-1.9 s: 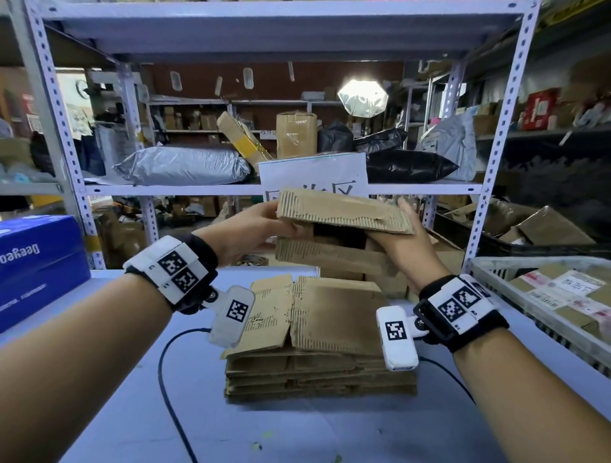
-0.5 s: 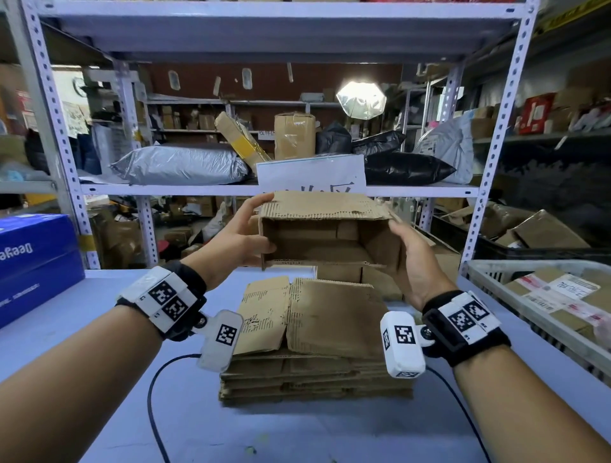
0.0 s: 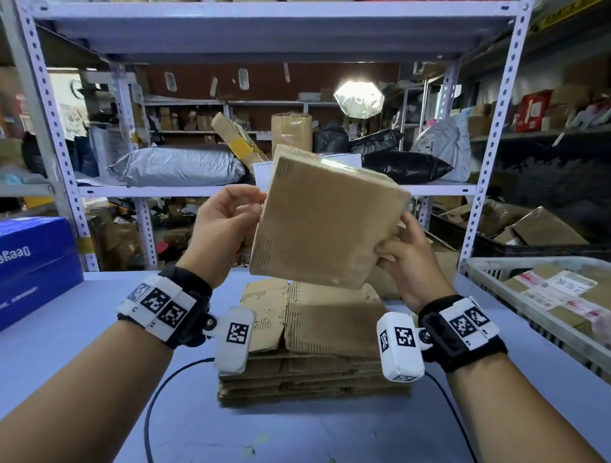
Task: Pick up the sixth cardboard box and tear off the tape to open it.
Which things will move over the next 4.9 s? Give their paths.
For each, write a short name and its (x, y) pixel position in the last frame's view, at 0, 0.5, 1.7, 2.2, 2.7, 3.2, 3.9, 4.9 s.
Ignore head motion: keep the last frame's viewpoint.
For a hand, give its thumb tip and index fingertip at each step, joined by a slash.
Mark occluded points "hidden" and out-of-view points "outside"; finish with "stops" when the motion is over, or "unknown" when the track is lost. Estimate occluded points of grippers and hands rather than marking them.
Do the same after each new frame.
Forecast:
brown cardboard box: (327, 220) (320, 227) (318, 265) (318, 263) (315, 265) (312, 267) (305, 248) (360, 252)
strip of clear packing tape: hidden hidden (364, 260) (364, 260) (370, 261) (374, 258) (382, 245) (387, 248)
left hand: (261, 209)/(261, 199) (246, 241)/(265, 246) (287, 260)/(289, 253) (288, 258)/(290, 251) (283, 258)/(284, 249) (279, 257)/(281, 250) (256, 238)/(256, 229) (345, 296)/(342, 212)
right hand: (378, 247)/(384, 208) (403, 238)/(391, 224) (345, 262)/(366, 258) (341, 258)/(367, 255) (353, 255)/(365, 273) (365, 254)/(367, 272) (408, 244)/(387, 250) (386, 241)/(421, 227)

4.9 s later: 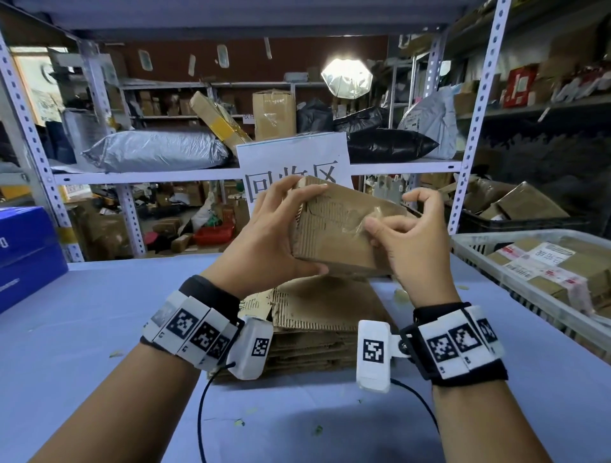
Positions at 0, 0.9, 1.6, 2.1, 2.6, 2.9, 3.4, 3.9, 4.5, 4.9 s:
brown cardboard box: (342, 227) (336, 232) (338, 236) (329, 232) (336, 238) (337, 238) (333, 235) (322, 232) stops
strip of clear packing tape: (368, 222) (362, 232) (371, 240) (358, 239) (372, 240) (377, 241) (378, 239) (367, 232) (379, 226) (378, 223)
left hand: (327, 272)/(323, 188) (327, 280)/(324, 198) (326, 283)/(327, 202) (313, 278)/(311, 201) (320, 285)/(322, 205) (322, 285)/(322, 206) (314, 280)/(312, 205) (302, 273)/(294, 202) stops
right hand: (367, 216)/(401, 200) (373, 220)/(373, 226) (374, 228)/(377, 218) (345, 252)/(357, 237) (377, 227)/(393, 226) (388, 217)/(377, 245) (381, 233)/(380, 239) (356, 247)/(367, 234) (392, 220)/(379, 238) (381, 215)/(389, 232)

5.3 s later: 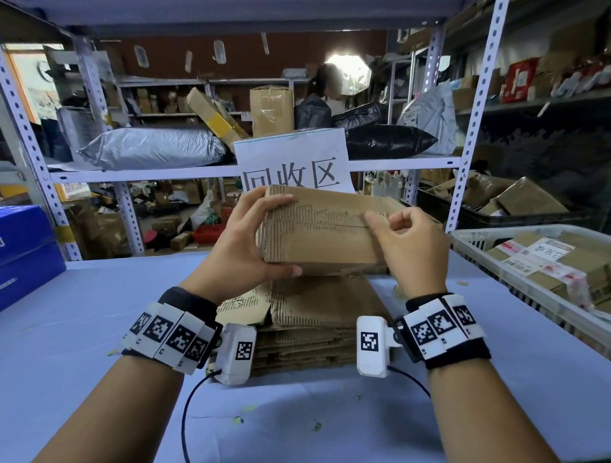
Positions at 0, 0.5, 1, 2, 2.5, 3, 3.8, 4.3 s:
brown cardboard box: (322, 230) (317, 231) (305, 235) (299, 238) (298, 235) (303, 238) (300, 235) (299, 227)
strip of clear packing tape: (374, 219) (389, 232) (365, 229) (366, 234) (365, 230) (375, 239) (374, 237) (400, 265)
left hand: (301, 273)/(293, 201) (285, 273)/(282, 200) (279, 270)/(280, 197) (309, 283)/(314, 204) (307, 280)/(312, 200) (309, 287)/(318, 205) (307, 282)/(313, 202) (299, 274)/(302, 194)
right hand: (375, 210)/(388, 229) (395, 225)/(382, 231) (362, 222)/(354, 231) (372, 228)/(367, 234) (362, 229)/(362, 233) (393, 219)/(368, 240) (378, 243)/(376, 223) (403, 256)/(402, 251)

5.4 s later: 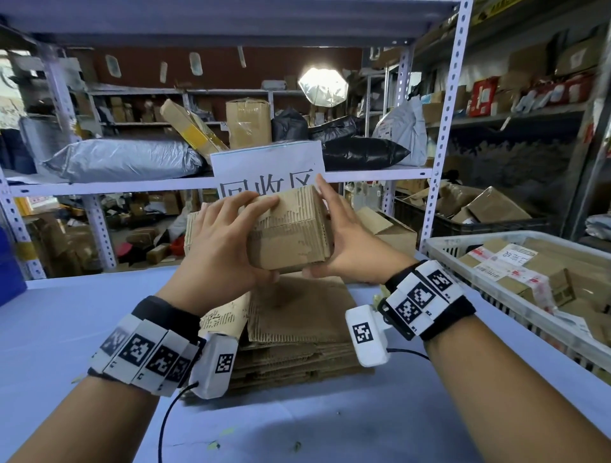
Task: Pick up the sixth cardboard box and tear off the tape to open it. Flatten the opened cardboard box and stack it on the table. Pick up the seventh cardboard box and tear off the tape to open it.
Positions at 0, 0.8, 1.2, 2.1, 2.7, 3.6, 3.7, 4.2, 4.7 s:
brown cardboard box: (265, 231) (279, 216) (285, 216) (295, 204) (295, 212) (282, 290) (282, 296) (279, 297) (277, 308)
left hand: (278, 279)/(272, 198) (223, 217)/(213, 199) (222, 189)/(231, 205) (233, 240)/(235, 181) (240, 225)/(242, 200) (233, 304)/(229, 283) (233, 307)/(228, 289) (225, 298)/(225, 283) (287, 229)/(271, 229)
right hand: (301, 275)/(318, 175) (334, 202)/(345, 163) (331, 213)/(347, 161) (315, 218)/(369, 155) (390, 187)/(344, 186) (339, 295)/(343, 296) (338, 300)/(348, 306) (334, 286)/(346, 290) (300, 232)/(317, 232)

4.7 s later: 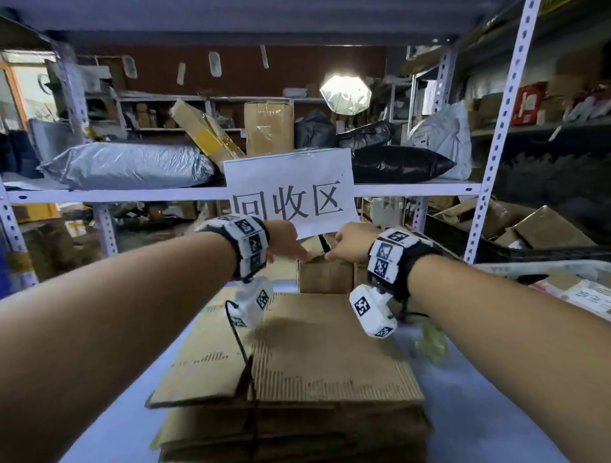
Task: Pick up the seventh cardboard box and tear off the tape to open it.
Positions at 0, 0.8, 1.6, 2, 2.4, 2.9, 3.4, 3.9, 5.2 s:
brown cardboard box: (325, 267) (317, 247) (313, 214) (328, 250) (333, 263) (310, 212) (310, 276) (306, 276) (316, 238)
left hand: (309, 253)/(290, 252) (295, 207)/(301, 207) (295, 172)/(298, 169) (281, 175)/(282, 181) (276, 178)/(275, 191) (265, 186)/(264, 198) (287, 276)/(260, 255) (278, 274)/(255, 245) (214, 212)/(210, 221)
right hand: (325, 256)/(346, 257) (344, 213)/(346, 221) unknown

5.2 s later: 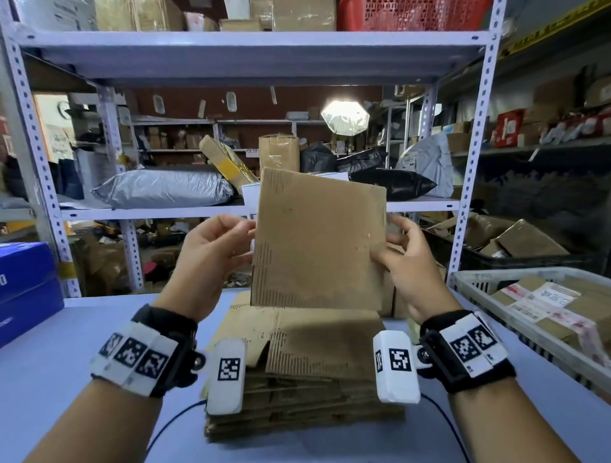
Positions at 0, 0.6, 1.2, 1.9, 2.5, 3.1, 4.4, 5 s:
brown cardboard box: (320, 241) (319, 263) (300, 295) (304, 289) (304, 285) (291, 271) (346, 318) (336, 301)
strip of clear packing tape: hidden (302, 256) (354, 293) (358, 284) (358, 280) (373, 265) (392, 276) (367, 298)
left hand: (248, 226)/(246, 232) (261, 271)/(257, 270) (259, 279)/(261, 274) (267, 275)/(270, 266) (267, 270)/(268, 262) (240, 256)/(244, 252) (338, 346)/(352, 259) (318, 292)/(318, 264)
right hand: (371, 247)/(387, 217) (396, 262)/(392, 253) (318, 291)/(344, 279) (336, 279)/(351, 281) (340, 277)/(352, 272) (394, 261)/(383, 272) (410, 251)/(398, 258) (351, 314)/(368, 278)

